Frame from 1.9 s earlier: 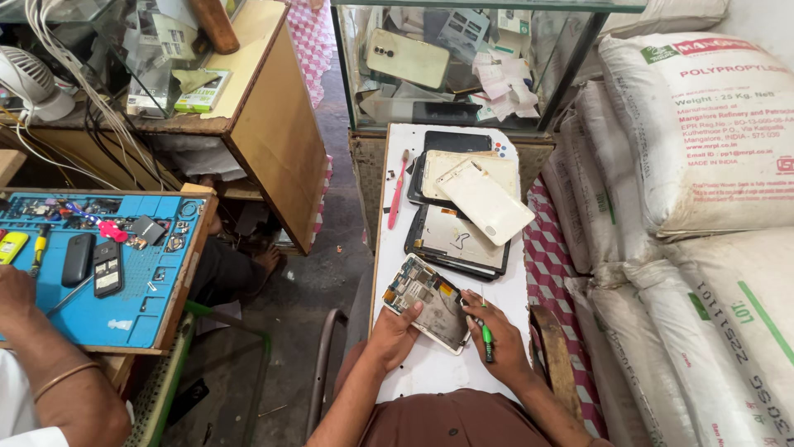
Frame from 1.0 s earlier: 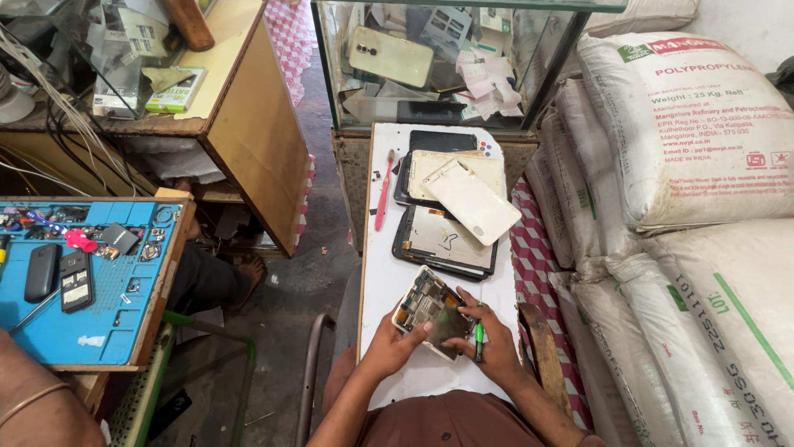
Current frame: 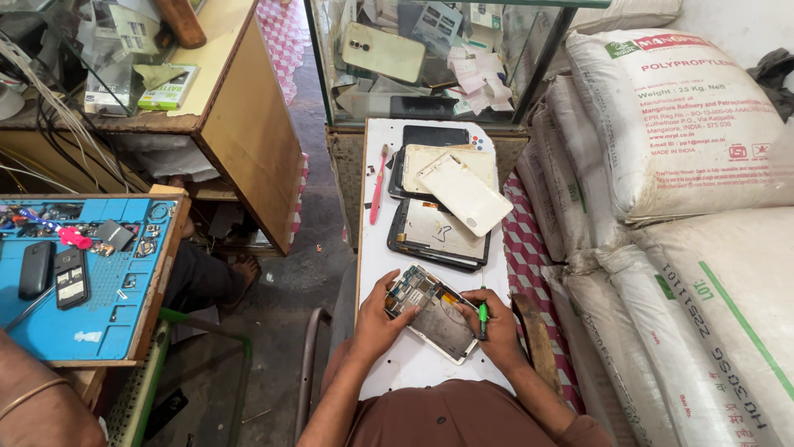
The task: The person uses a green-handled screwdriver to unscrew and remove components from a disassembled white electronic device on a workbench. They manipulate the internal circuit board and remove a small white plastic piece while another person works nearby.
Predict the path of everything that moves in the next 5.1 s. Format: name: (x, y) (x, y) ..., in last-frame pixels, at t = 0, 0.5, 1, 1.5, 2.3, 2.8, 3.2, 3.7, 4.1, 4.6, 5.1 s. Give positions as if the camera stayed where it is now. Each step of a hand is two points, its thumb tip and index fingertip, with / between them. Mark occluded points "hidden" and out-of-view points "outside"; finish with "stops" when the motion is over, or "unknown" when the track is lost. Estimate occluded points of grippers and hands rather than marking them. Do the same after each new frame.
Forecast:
opened white smartphone with exposed circuit board: (434, 313) (430, 302) (428, 304) (419, 301) stops
green-handled screwdriver: (483, 314) (490, 311) (465, 318) (453, 329) (516, 307) (513, 317) (515, 312) (513, 304) (511, 305) (510, 307) (502, 308)
left hand: (417, 309)/(396, 271) (413, 301)/(392, 267) (421, 311)/(396, 268) (412, 306)/(385, 274) (381, 291)/(371, 277) (393, 292)/(385, 279) stops
right hand: (459, 308)/(463, 298) (470, 302)/(469, 295) (439, 337)/(443, 294) (431, 343)/(436, 311) (546, 302)/(508, 296) (494, 311)/(492, 302) (500, 304)/(496, 300) (496, 302)/(512, 284) (492, 304)/(512, 284) (491, 306)/(511, 286) (484, 304)/(495, 297)

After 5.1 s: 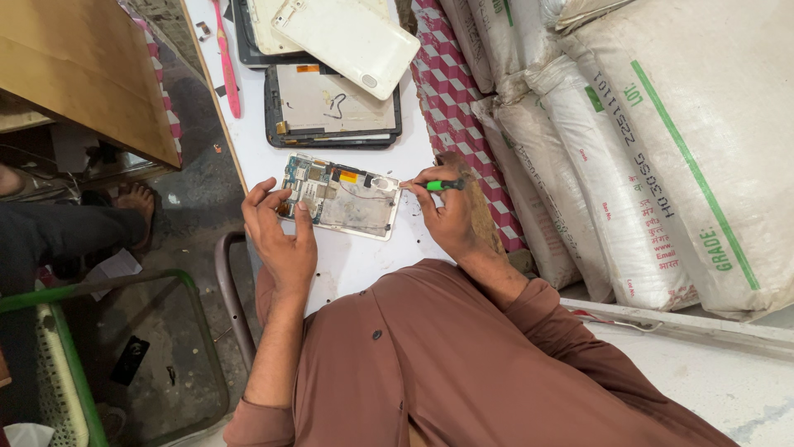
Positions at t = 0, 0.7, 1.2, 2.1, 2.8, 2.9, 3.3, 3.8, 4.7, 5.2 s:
green-handled screwdriver: (434, 185) (412, 190) (418, 174) (409, 183) (409, 183) (408, 184) (411, 188) (402, 185) stops
right hand: (413, 186)/(424, 175) (408, 191)/(399, 184) (405, 184)/(427, 138) (401, 198)/(405, 162) (414, 187)/(403, 159) (410, 195)/(404, 163) (413, 194)/(406, 169) (400, 197)/(389, 170) (403, 199)/(399, 167) (392, 198)/(388, 164)

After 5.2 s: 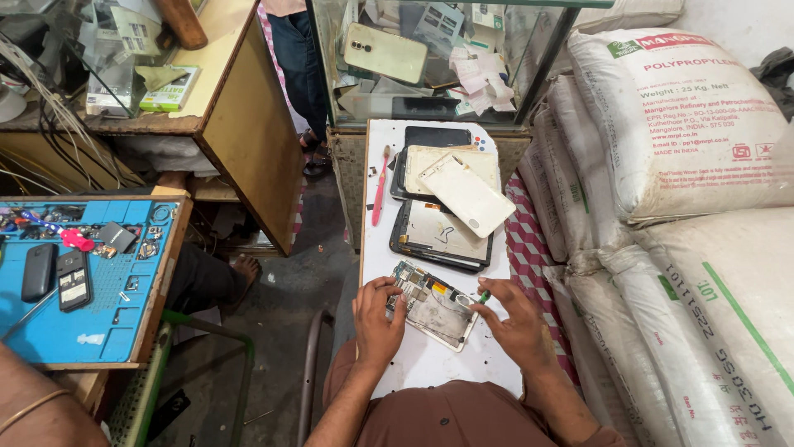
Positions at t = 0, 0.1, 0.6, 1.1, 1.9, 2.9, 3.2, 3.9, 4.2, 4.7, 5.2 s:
green-handled screwdriver: (484, 297) (482, 295) (490, 298) (493, 301) (494, 298) (495, 292) (496, 293) (513, 295) (515, 296) (508, 297) (507, 298)
right hand: (474, 305)/(479, 276) (471, 306)/(480, 277) (484, 307)/(490, 283) (486, 308)/(493, 284) (486, 307)/(496, 281) (492, 299)/(497, 275) (493, 297)/(496, 275) (508, 299)/(526, 277) (508, 301)/(529, 280) (504, 302)/(522, 281) (502, 303)/(518, 281)

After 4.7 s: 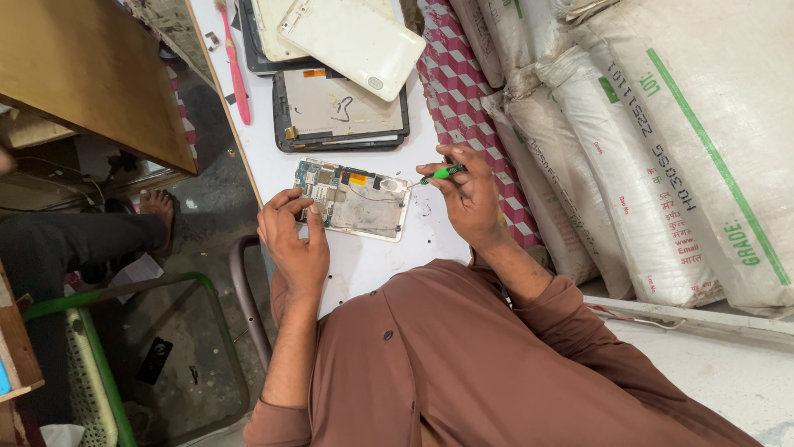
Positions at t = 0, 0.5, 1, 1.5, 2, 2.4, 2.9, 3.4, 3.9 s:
green-handled screwdriver: (440, 174) (439, 176) (437, 175) (432, 169) (429, 165) (432, 160) (434, 161) (444, 149) (449, 146)
right hand: (438, 179)/(453, 151) (435, 183)/(447, 154) (430, 182)/(447, 154) (425, 176)/(433, 152) (426, 173)/(432, 144) (430, 171)/(444, 132) (428, 172)/(447, 133) (435, 162)/(464, 116) (435, 156)/(472, 109)

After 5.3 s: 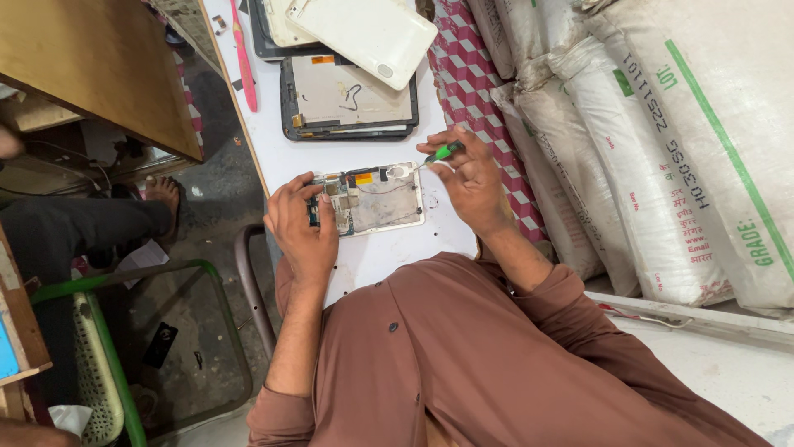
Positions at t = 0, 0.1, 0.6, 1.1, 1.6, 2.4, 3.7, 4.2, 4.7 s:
green-handled screwdriver: (440, 154) (440, 154) (431, 155) (429, 154) (429, 154) (452, 134) (431, 178) (424, 178) (420, 170)
right hand: (436, 167)/(454, 129) (430, 170)/(448, 131) (422, 165)/(429, 134) (430, 159)/(431, 128) (429, 163)/(430, 127) (439, 146)/(471, 98) (418, 184)/(416, 168) (421, 188)/(415, 171) (418, 177)/(418, 167)

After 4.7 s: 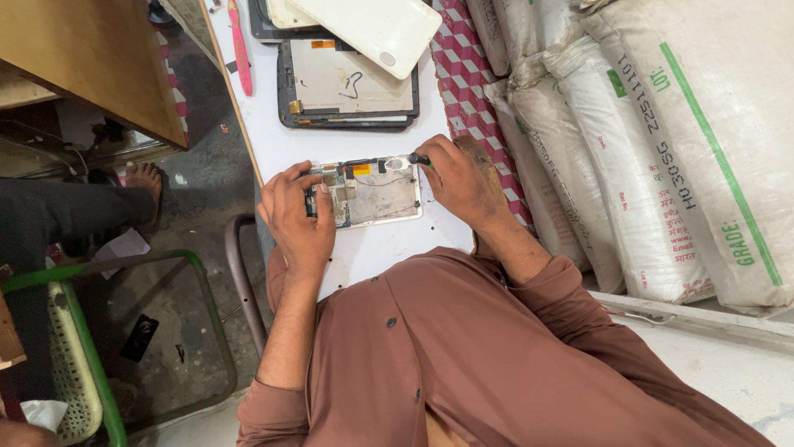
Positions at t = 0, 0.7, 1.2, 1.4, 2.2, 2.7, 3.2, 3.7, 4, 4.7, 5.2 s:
green-handled screwdriver: (421, 160) (443, 141) (414, 104) (417, 121) (462, 172) (431, 196) (418, 204) (419, 185) (367, 162) (377, 146) (474, 152)
right hand: (418, 167)/(418, 157) (421, 142)/(426, 142) (395, 105)/(403, 103) (399, 126)/(405, 123) (437, 172)/(441, 163) (420, 202)/(412, 187) (420, 207)/(411, 194) (411, 192)/(401, 179) (367, 169)/(361, 158) (362, 151)/(359, 143) (447, 147)/(443, 138)

